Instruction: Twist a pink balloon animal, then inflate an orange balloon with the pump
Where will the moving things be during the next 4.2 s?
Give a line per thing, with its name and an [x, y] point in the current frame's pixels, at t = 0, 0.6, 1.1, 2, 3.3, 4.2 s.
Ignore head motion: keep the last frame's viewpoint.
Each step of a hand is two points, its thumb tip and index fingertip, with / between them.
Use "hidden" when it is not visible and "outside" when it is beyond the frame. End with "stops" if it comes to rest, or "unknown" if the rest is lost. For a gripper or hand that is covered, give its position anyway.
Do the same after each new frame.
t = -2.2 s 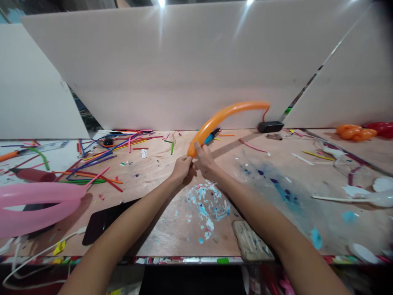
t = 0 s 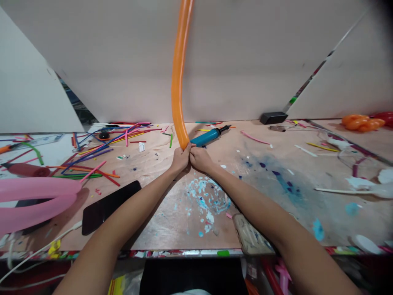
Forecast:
long orange balloon: [178, 64] [171, 74] [170, 75] [169, 81] [168, 87] [169, 93]

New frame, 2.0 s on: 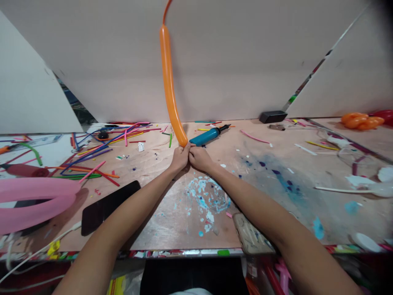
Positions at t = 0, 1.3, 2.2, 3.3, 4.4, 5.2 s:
long orange balloon: [168, 80] [167, 87] [169, 93] [172, 98] [175, 107] [175, 114]

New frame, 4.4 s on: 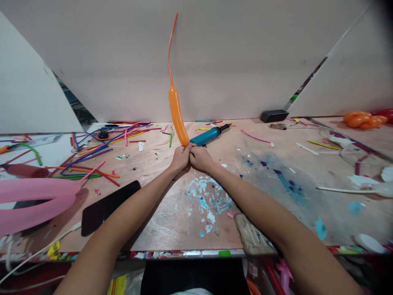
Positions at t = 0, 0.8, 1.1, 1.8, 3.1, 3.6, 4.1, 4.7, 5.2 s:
long orange balloon: [175, 107] [175, 113] [176, 116] [179, 127] [178, 136] [166, 149] [180, 132] [191, 134] [196, 134]
left hand: [191, 142]/[197, 146] [192, 143]/[197, 146] [191, 143]/[197, 145] [192, 142]/[197, 146] [185, 138]/[193, 144] [167, 135]/[172, 135] [189, 137]/[186, 150] [183, 132]/[183, 143] [187, 133]/[186, 142]
right hand: [189, 152]/[188, 155] [189, 152]/[188, 156] [189, 152]/[189, 156] [189, 152]/[189, 156] [186, 152]/[187, 157] [174, 170]/[180, 174] [186, 145]/[185, 148] [194, 128]/[193, 133] [190, 137]/[190, 132]

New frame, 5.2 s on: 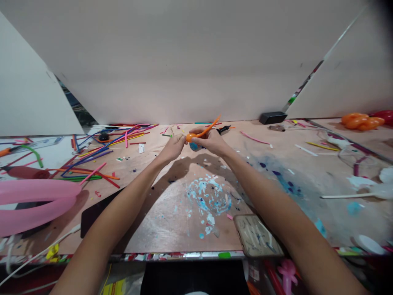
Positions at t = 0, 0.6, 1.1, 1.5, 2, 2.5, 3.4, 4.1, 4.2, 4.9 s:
long orange balloon: [195, 136] [210, 131] [186, 127] [172, 156] [156, 162] [155, 163] [152, 165] stops
blue hand pump with black nozzle: [209, 137] [209, 137] [209, 137] [222, 146] [202, 163] [208, 183] [207, 192] [206, 193] [206, 195] [185, 208]
left hand: [186, 135]/[186, 144] [186, 137]/[186, 137] [171, 123]/[172, 117] [156, 118]/[155, 109] [165, 125]/[164, 121] [174, 135]/[175, 134] [177, 140]/[179, 137] stops
right hand: [190, 138]/[190, 134] [190, 138]/[190, 138] [194, 136]/[193, 138] [198, 138]/[197, 137] [177, 168]/[178, 170] [187, 160]/[188, 151] [179, 147]/[182, 153] [179, 148]/[183, 154] [178, 148]/[182, 155] [174, 153]/[175, 157]

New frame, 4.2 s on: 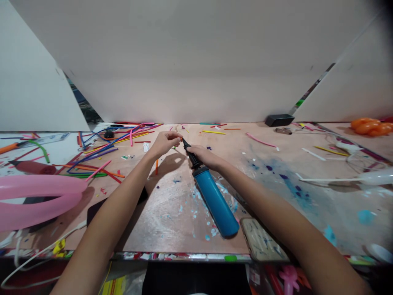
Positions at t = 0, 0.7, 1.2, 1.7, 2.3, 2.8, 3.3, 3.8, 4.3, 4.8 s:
long orange balloon: [157, 165] [157, 164] [155, 165] [172, 151] [195, 131] [201, 129] [201, 129] [201, 129] [186, 145] [190, 134]
blue hand pump with black nozzle: [213, 196] [192, 208] [192, 212] [194, 214] [197, 215] stops
left hand: [182, 141]/[183, 139] [182, 141]/[183, 139] [182, 143]/[183, 141] [190, 139]/[189, 138] [199, 133]/[193, 132] [204, 133]/[199, 133] [203, 132]/[198, 133] [202, 133]/[199, 133] [201, 131]/[196, 125] [189, 153]/[191, 150]
right hand: [185, 148]/[188, 155] [181, 153]/[181, 156] [179, 154]/[180, 156] [187, 142]/[193, 147] [202, 133]/[203, 131] [206, 131]/[205, 129] [206, 133]/[205, 129] [203, 133]/[207, 130] stops

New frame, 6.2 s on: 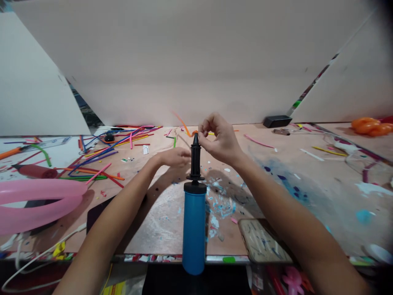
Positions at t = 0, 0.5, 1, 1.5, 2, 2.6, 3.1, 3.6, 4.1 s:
long orange balloon: [187, 130] [187, 156] [186, 155] [185, 155] [186, 154] [193, 133] [187, 152] [185, 153] [185, 155]
left hand: [192, 162]/[193, 162] [198, 143]/[196, 141] [196, 134]/[193, 135] [194, 134]/[193, 136] [196, 135]/[194, 138] [192, 144]/[190, 145] [194, 146]/[191, 146] [193, 144]/[190, 144] [189, 144]/[191, 145]
right hand: [200, 136]/[206, 132] [199, 136]/[205, 132] [198, 136]/[204, 133] [197, 135]/[203, 134] [202, 138]/[201, 134] [205, 144]/[202, 140] [202, 145]/[200, 143] stops

